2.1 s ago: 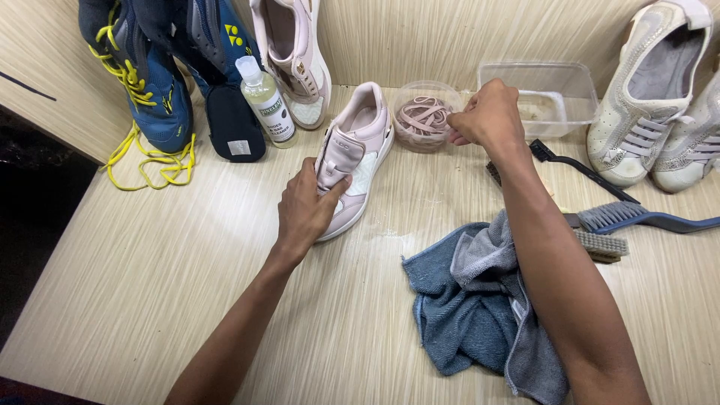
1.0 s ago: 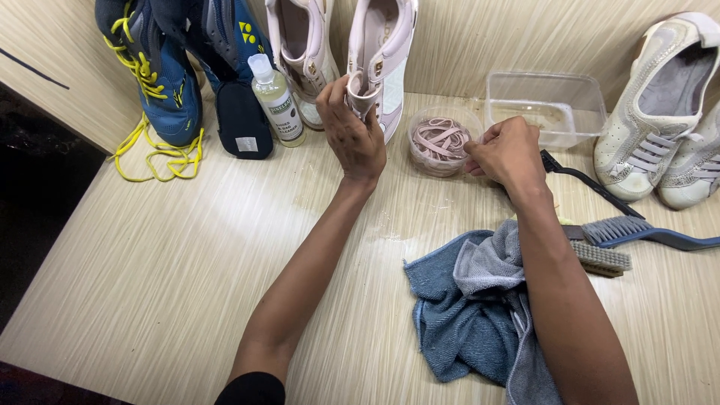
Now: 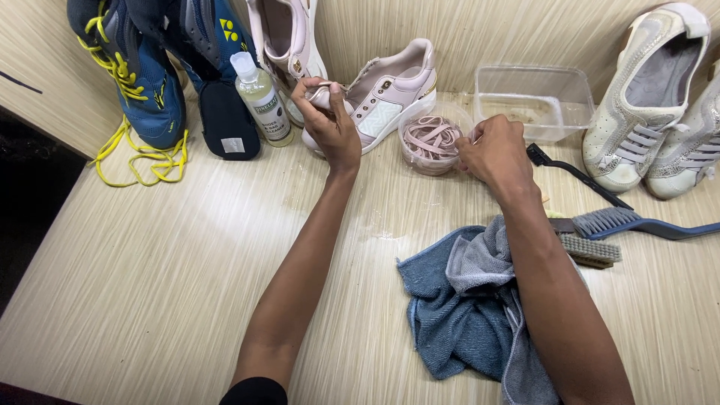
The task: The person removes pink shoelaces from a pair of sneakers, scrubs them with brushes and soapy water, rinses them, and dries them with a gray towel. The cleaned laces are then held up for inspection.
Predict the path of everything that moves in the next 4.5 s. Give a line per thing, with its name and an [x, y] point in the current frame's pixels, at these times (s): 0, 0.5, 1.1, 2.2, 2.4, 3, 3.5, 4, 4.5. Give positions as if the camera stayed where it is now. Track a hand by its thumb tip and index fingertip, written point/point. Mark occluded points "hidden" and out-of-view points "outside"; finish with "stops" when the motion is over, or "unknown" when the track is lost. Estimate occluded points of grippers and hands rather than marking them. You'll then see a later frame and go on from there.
pink and white sneaker: [385, 97] [378, 91] [355, 65] [343, 73] [342, 66] [347, 64] [350, 74] stops
round clear plastic container: [434, 142] [419, 147] [419, 147] [419, 147] [419, 147] [419, 147] [419, 147] [432, 140] [431, 173]
left hand: [333, 84]/[318, 79] [380, 123]/[343, 75] [361, 97]/[322, 81] [284, 97]/[276, 48] [305, 94]/[282, 79] [317, 126]/[289, 81] [436, 204]/[411, 157] [453, 181]/[402, 106] [421, 162]/[401, 142]
right hand: [467, 145]/[466, 155] [401, 104]/[404, 76] [379, 50]/[373, 46] [361, 57]/[326, 14] [359, 61]/[324, 17] [361, 59]/[337, 2] [380, 58]/outside [488, 128]/[489, 106] [470, 169]/[462, 154]

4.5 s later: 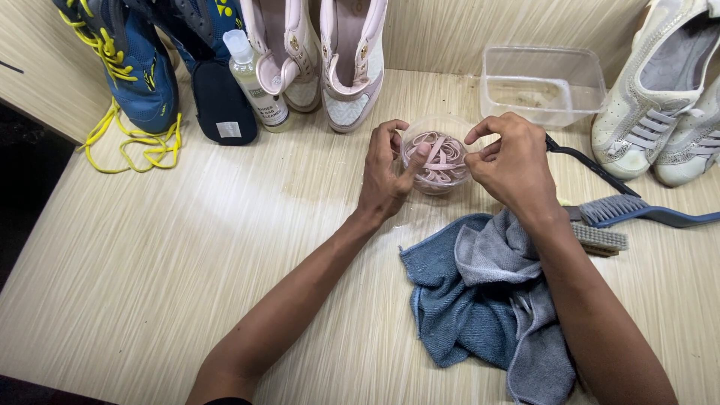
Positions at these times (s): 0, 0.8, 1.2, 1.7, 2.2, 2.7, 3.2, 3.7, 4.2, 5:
round clear plastic container: [436, 161] [434, 167] [435, 166] [450, 172] stops
bunch of pink shoelaces: [439, 159] [420, 166] [453, 142] [449, 121] [457, 106] [436, 110] [449, 109] [455, 105] [471, 100] [477, 94]
left hand: [427, 149]/[404, 128] [411, 138]/[412, 137] [439, 154]/[429, 112] [428, 132]/[445, 123] [442, 107]/[442, 81] [470, 91]/[452, 99] [472, 84]/[471, 114] [476, 70]/[469, 106] [476, 64]/[498, 69] [489, 100]/[505, 78]
right hand: [476, 157]/[468, 141] [425, 179]/[431, 172] [449, 143]/[436, 134] [458, 110]/[455, 105] [445, 123]/[439, 84] [452, 131]/[430, 121] [480, 109]/[475, 114] [479, 87]/[464, 110] [515, 35]/[480, 103] [509, 35]/[460, 81]

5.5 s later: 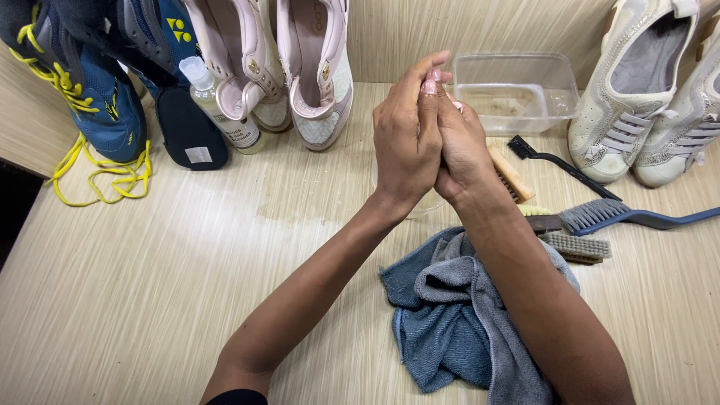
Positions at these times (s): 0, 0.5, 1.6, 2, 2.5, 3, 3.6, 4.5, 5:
bunch of pink shoelaces: [432, 85] hidden [415, 119] [399, 126] [412, 131] [436, 117] stops
black brush with yellow bristles: [541, 218] [541, 218] [541, 218] [541, 218] [541, 218] [541, 218] [541, 218] [541, 218] [507, 217]
left hand: [434, 89]/[455, 67] [422, 83]/[453, 76] [434, 105]/[439, 75] [395, 82]/[415, 113] [418, 96]/[418, 144] [460, 96]/[443, 102] [447, 113]/[453, 109] [432, 118]/[440, 82] [436, 116]/[449, 96]
right hand: [429, 78]/[423, 95] [430, 89]/[437, 122] [427, 75]/[401, 68] [487, 52]/[429, 39] [496, 37]/[429, 82] [437, 155]/[436, 141] [469, 127]/[458, 115] [541, 227]/[533, 190] [511, 217]/[508, 182]

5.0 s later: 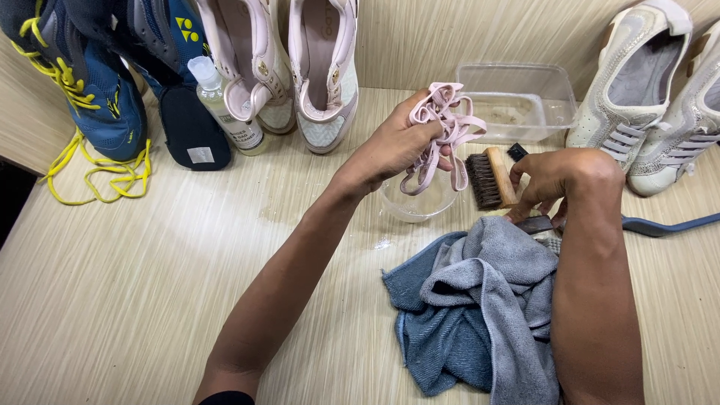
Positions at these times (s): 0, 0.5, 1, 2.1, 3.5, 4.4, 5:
bunch of pink shoelaces: [443, 129] [443, 131] [428, 133] [446, 83] [448, 138] [428, 137] [391, 87]
black brush with yellow bristles: [531, 223] [521, 199] [487, 86] [462, 169] [499, 188] [465, 86] [539, 77]
left hand: [445, 123]/[457, 104] [453, 116]/[461, 101] [437, 105]/[451, 97] [434, 76]/[450, 84] [439, 66]/[469, 51] [449, 94]/[455, 120] [388, 34]/[416, 64]
right hand: [513, 224]/[510, 190] [522, 223]/[546, 217] [482, 107]/[498, 72] [432, 114]/[415, 120] [432, 156]/[425, 160] [454, 114]/[484, 45] [576, 59]/[532, 67]

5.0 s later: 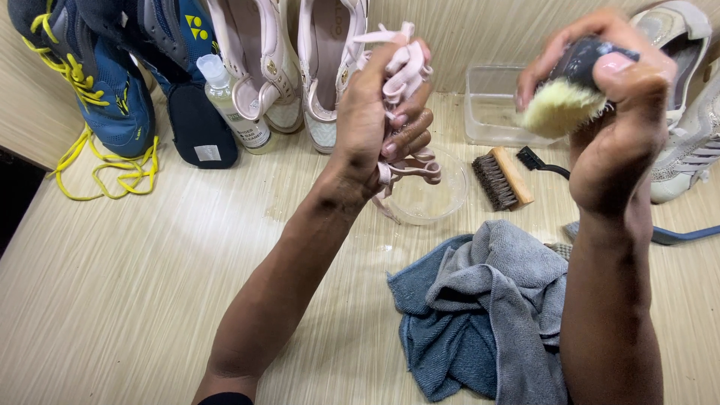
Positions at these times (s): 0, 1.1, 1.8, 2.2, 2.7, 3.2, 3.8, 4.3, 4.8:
bunch of pink shoelaces: [403, 90] [434, 135] [473, 169] [453, 132] [442, 105] [443, 123] [438, 93] [425, 88] [440, 87]
black brush with yellow bristles: [574, 90] [479, 158] [524, 131] [501, 137] [482, 128] [478, 134] [457, 130] [461, 122] [476, 107]
left hand: [401, 36]/[429, 67] [435, 75]/[485, 85] [492, 112]/[495, 151] [470, 74]/[470, 121] [425, 51]/[469, 132] [424, 41]/[478, 102] [423, 57]/[452, 58] [426, 75]/[384, 31] [439, 76]/[476, 86]
right hand: [599, 65]/[550, 72] [442, 151]/[443, 153] [488, 110]/[462, 92] [449, 131]/[452, 138] [445, 108]/[432, 92] [433, 129]/[434, 98] [428, 111]/[431, 106] [430, 92]/[430, 90] [441, 81]/[457, 75]

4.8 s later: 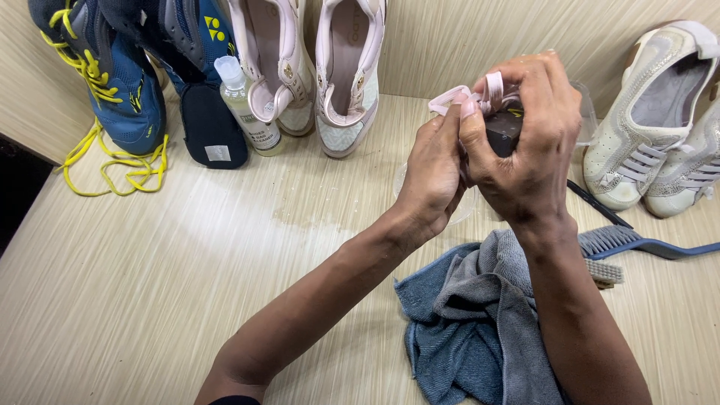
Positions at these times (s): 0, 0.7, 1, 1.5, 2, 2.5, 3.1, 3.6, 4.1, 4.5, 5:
bunch of pink shoelaces: [461, 104] [481, 116] [476, 139] [443, 114] [467, 141] [462, 123] [435, 168] [445, 155] [458, 145] [454, 134] [450, 135]
black brush with yellow bristles: [503, 127] [497, 155] [525, 141] [477, 157] [514, 139] [495, 143] [475, 146] [494, 119] [554, 126] [508, 189] [503, 211]
left hand: [462, 93]/[497, 104] [520, 101]/[522, 142] [479, 106]/[490, 134] [465, 108]/[476, 119] [476, 108]/[493, 137] [448, 80]/[505, 115] [461, 106]/[471, 128] [455, 91]/[450, 145] [471, 81]/[474, 141] [460, 95]/[484, 101] [428, 87]/[475, 102]
right hand: [468, 100]/[484, 95] [472, 161]/[491, 96] [496, 144]/[520, 120] [447, 235]/[458, 102] [484, 214]/[509, 87] [456, 212]/[493, 95] [440, 231]/[464, 101] [454, 188]/[504, 82] [553, 92]/[552, 105] [528, 188]/[494, 151] [504, 115]/[488, 100]

